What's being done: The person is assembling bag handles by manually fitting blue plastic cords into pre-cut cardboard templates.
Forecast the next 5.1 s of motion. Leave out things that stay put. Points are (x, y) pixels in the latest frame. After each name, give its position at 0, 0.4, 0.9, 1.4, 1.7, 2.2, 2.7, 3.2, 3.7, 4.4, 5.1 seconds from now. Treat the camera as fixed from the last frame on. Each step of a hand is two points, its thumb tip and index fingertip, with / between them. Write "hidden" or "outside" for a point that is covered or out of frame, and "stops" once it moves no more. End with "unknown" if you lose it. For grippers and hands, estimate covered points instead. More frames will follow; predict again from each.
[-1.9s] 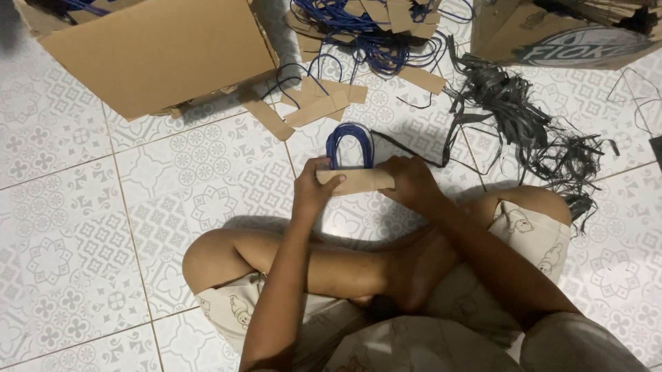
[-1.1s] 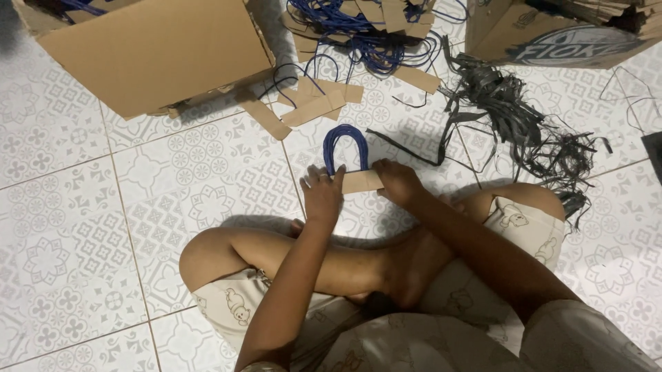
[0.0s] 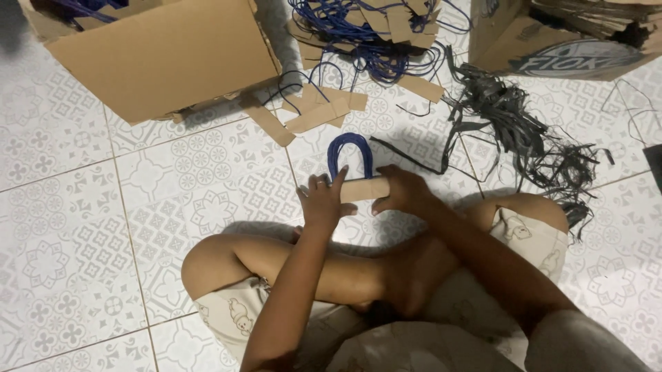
blue cord handle on cardboard strip: (317, 115) (317, 115) (319, 119) (335, 116) (353, 147) (353, 170) (353, 165) (351, 178) (354, 185) (359, 180) (362, 185)
left hand: (354, 208)/(344, 168) (309, 139)/(304, 122) (299, 128)/(300, 119) (310, 127)/(309, 123) (324, 167)/(323, 160) (329, 179)/(330, 175) (319, 171)/(323, 174) (317, 171)/(320, 158) (343, 191)/(333, 150) (346, 188)/(336, 151) (351, 197)/(346, 162)
right hand: (376, 207)/(382, 172) (367, 122)/(366, 111) (352, 117)/(342, 105) (366, 111)/(368, 102) (387, 146)/(387, 142) (380, 166)/(379, 162) (381, 163)/(382, 158) (380, 172)/(377, 166) (378, 174)/(374, 171) (381, 136)/(376, 138) (365, 122)/(365, 121)

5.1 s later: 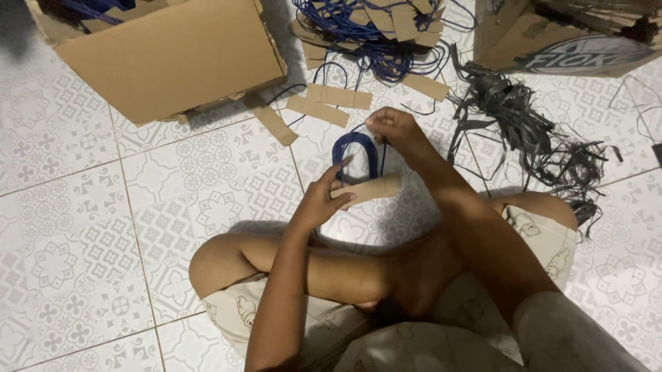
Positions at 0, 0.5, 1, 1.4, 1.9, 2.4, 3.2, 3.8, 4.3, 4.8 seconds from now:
left hand: (354, 199)/(349, 163) (350, 192)/(344, 161) (344, 198)/(322, 191) (342, 190)/(323, 186) (343, 205)/(337, 183) (338, 202)/(335, 184) (337, 202)/(333, 181) (329, 197)/(341, 171) (343, 169)/(326, 147) (329, 157)/(325, 142)
right hand: (368, 123)/(368, 122) (383, 171)/(378, 160) (377, 181)/(376, 178) (382, 176)/(378, 176) (378, 186)/(380, 181) (386, 196)/(370, 177) (389, 202)/(382, 175) (387, 194)/(379, 176) (385, 120)/(388, 112) (368, 106)/(365, 99)

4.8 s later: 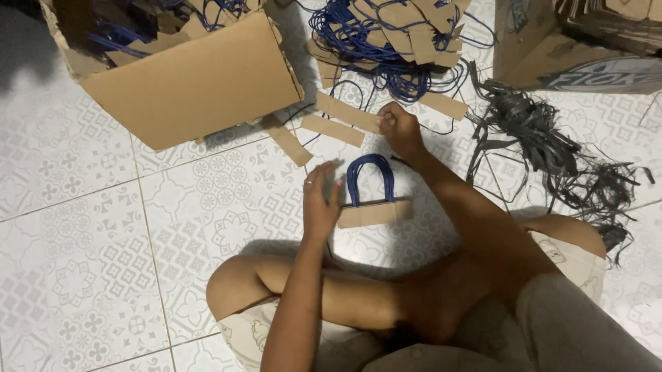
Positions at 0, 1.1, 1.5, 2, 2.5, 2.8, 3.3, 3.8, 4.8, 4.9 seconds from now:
blue cord handle on cardboard strip: (350, 113) (372, 209) hidden hidden hidden hidden hidden hidden hidden hidden
blue cord handle on cardboard strip: (333, 129) (333, 129) (333, 129) (335, 131) (356, 163) (372, 211) (372, 211) hidden hidden hidden
blue cord handle on cardboard strip: (290, 144) (290, 144) (290, 144) (290, 144) (290, 144) (290, 144) (290, 144) (290, 144) (321, 149) (337, 151)
left hand: (341, 180)/(337, 165) (348, 217)/(341, 197) (339, 171)/(320, 156) (315, 130)/(317, 120) (340, 182)/(327, 157) (354, 223)/(345, 201) (348, 212)/(345, 204) (308, 169)/(298, 161) (314, 155)/(278, 136) (324, 169)/(294, 153)
right hand: (381, 125)/(379, 118) (399, 219)/(394, 197) (384, 160)/(394, 149) (353, 150)/(362, 128) (386, 177)/(387, 153) (398, 219)/(397, 197) (400, 222)/(396, 199) (353, 180)/(359, 167) (354, 152)/(349, 132) (380, 151)/(373, 139)

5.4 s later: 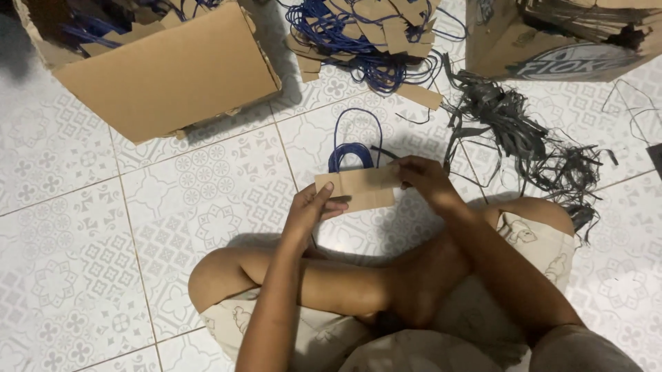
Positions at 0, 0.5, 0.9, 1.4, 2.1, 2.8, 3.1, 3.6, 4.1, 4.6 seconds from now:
blue cord handle on cardboard strip: (357, 180) (353, 182) (356, 195) (360, 198) hidden hidden hidden hidden hidden hidden
pair of blue cord handles on cardboard strips: hidden hidden hidden hidden hidden hidden hidden hidden (403, 29) (376, 58)
left hand: (328, 188)/(334, 188) (323, 189)/(326, 190) (328, 202)/(317, 195) (352, 224)/(331, 186) (369, 226)/(367, 185) (379, 222)/(366, 180) (377, 217)/(368, 186) (376, 214)/(370, 186) (370, 84)/(365, 75) (379, 65)/(363, 80)
right hand: (398, 172)/(393, 164) (390, 182)/(386, 176) (390, 194)/(392, 182) (385, 214)/(381, 179) (371, 209)/(375, 205) (368, 162)/(375, 139) (357, 160)/(360, 151) (362, 150)/(364, 152) (418, 37)/(420, 39) (374, 87)/(392, 67)

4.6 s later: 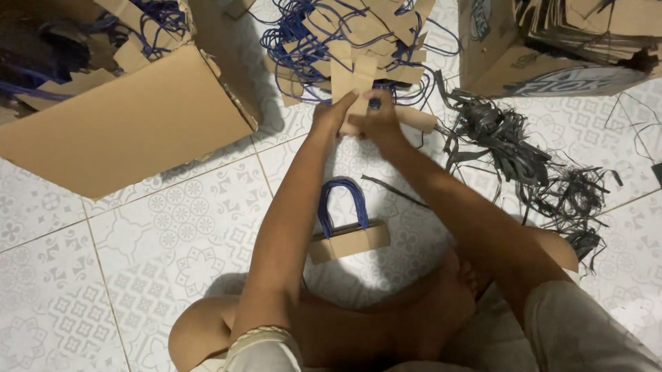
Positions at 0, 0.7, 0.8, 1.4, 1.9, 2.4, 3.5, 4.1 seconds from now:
pair of blue cord handles on cardboard strips: (353, 88) (342, 174) (336, 185) (342, 221) (335, 224) (342, 226) stops
left hand: (355, 95)/(341, 107) (326, 179)/(328, 172) (319, 192)/(317, 176) (311, 220)/(336, 219) (320, 237)/(313, 228) (325, 241)/(316, 225) (328, 250)/(309, 229) (325, 249)/(307, 223)
right hand: (352, 118)/(369, 97) (367, 172)/(375, 155) (370, 184)/(375, 171) (364, 196)/(372, 196) (370, 214)/(361, 198) (365, 231)/(365, 205) (372, 245)/(368, 218) (373, 235)/(368, 212)

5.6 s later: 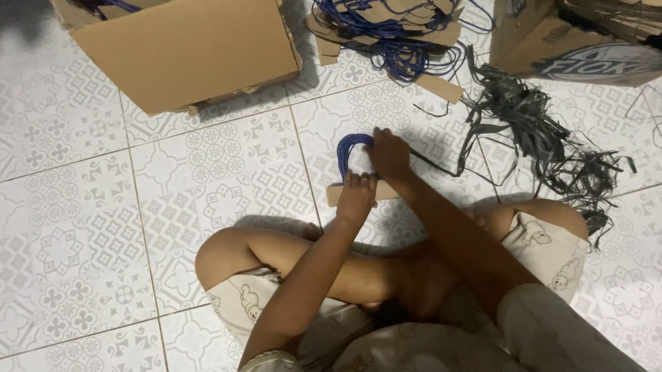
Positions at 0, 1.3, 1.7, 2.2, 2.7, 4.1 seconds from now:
left hand: (372, 205)/(368, 176) (374, 212)/(367, 170) (341, 221)/(325, 168) (331, 191)/(332, 185) (358, 190)/(326, 166) (357, 100)/(357, 89)
right hand: (367, 148)/(377, 136) (372, 155)/(385, 118) (389, 208)/(391, 171) (398, 197)/(387, 176) (392, 182)/(406, 153) (412, 98)/(392, 79)

